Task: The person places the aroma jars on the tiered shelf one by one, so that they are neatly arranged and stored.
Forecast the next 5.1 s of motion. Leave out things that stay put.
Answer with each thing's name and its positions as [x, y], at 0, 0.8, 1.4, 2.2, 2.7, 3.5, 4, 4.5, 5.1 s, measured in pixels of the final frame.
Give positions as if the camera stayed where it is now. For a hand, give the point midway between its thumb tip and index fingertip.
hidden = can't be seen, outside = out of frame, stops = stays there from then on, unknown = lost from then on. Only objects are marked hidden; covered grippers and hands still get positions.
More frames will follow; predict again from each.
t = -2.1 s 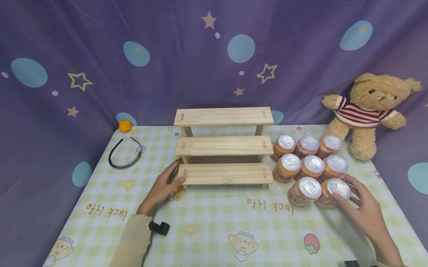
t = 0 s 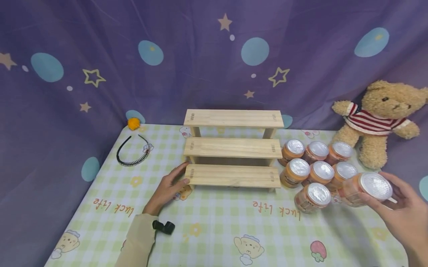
orange aroma jar with silver lid: [365, 190] [319, 139] [259, 109] [215, 102] [207, 105] stops
right hand: [367, 184] [318, 132] [253, 98] [207, 92] [198, 94] [208, 91] [240, 95] [285, 119] [314, 161]

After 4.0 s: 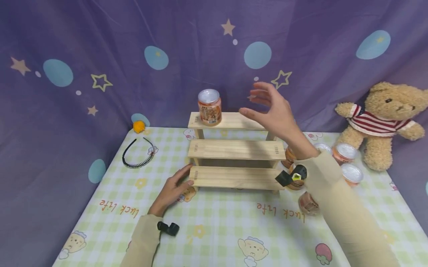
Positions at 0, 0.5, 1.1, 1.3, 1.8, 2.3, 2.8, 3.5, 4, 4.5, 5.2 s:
orange aroma jar with silver lid: [308, 203] [308, 203] [308, 203] [308, 203] [308, 203] [318, 198] [318, 199] [321, 195] [315, 171] [292, 140] [259, 107]
right hand: [242, 97] [287, 120] [317, 162] [320, 173] [321, 189] [314, 193] [314, 195] [320, 192] [314, 167] [289, 133] [251, 99]

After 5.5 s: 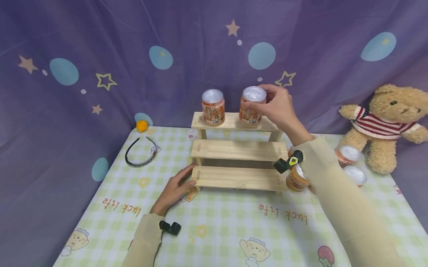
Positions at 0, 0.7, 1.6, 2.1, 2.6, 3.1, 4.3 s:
right hand: [244, 96] [237, 98] [264, 90] [306, 105] [347, 134] [362, 157] [346, 174]

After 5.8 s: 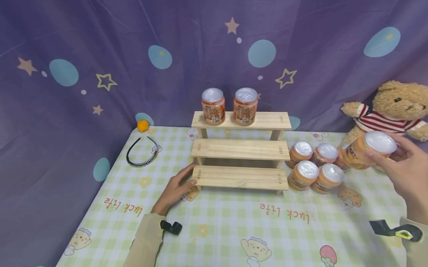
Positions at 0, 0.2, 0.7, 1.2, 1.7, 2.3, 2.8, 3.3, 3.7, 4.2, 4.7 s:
yellow-orange aroma jar with silver lid: [370, 150] [361, 139] [327, 118] [293, 108] [277, 107] stops
right hand: [367, 141] [359, 130] [322, 109] [288, 98] [272, 97] [272, 97] [291, 94] [321, 116] [333, 142] [334, 163] [327, 171]

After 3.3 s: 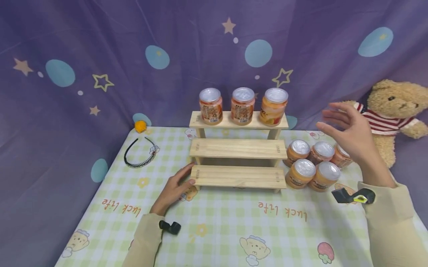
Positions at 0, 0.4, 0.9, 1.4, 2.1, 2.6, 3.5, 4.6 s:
yellow-orange aroma jar with silver lid: [324, 177] [324, 177] [324, 177] [325, 175] [325, 176] [332, 175] [337, 150] [259, 130]
right hand: [317, 115] [329, 140] [331, 161] [323, 169] [319, 171] [329, 169] [335, 142] [254, 123]

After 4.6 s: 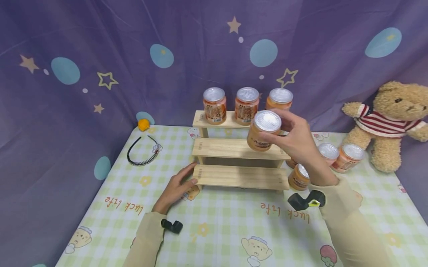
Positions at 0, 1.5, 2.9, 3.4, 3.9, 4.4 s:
yellow-orange aroma jar with silver lid: [264, 131] [216, 137] stops
right hand: [258, 123] [208, 131] [223, 133] [255, 137] [296, 148] [315, 165]

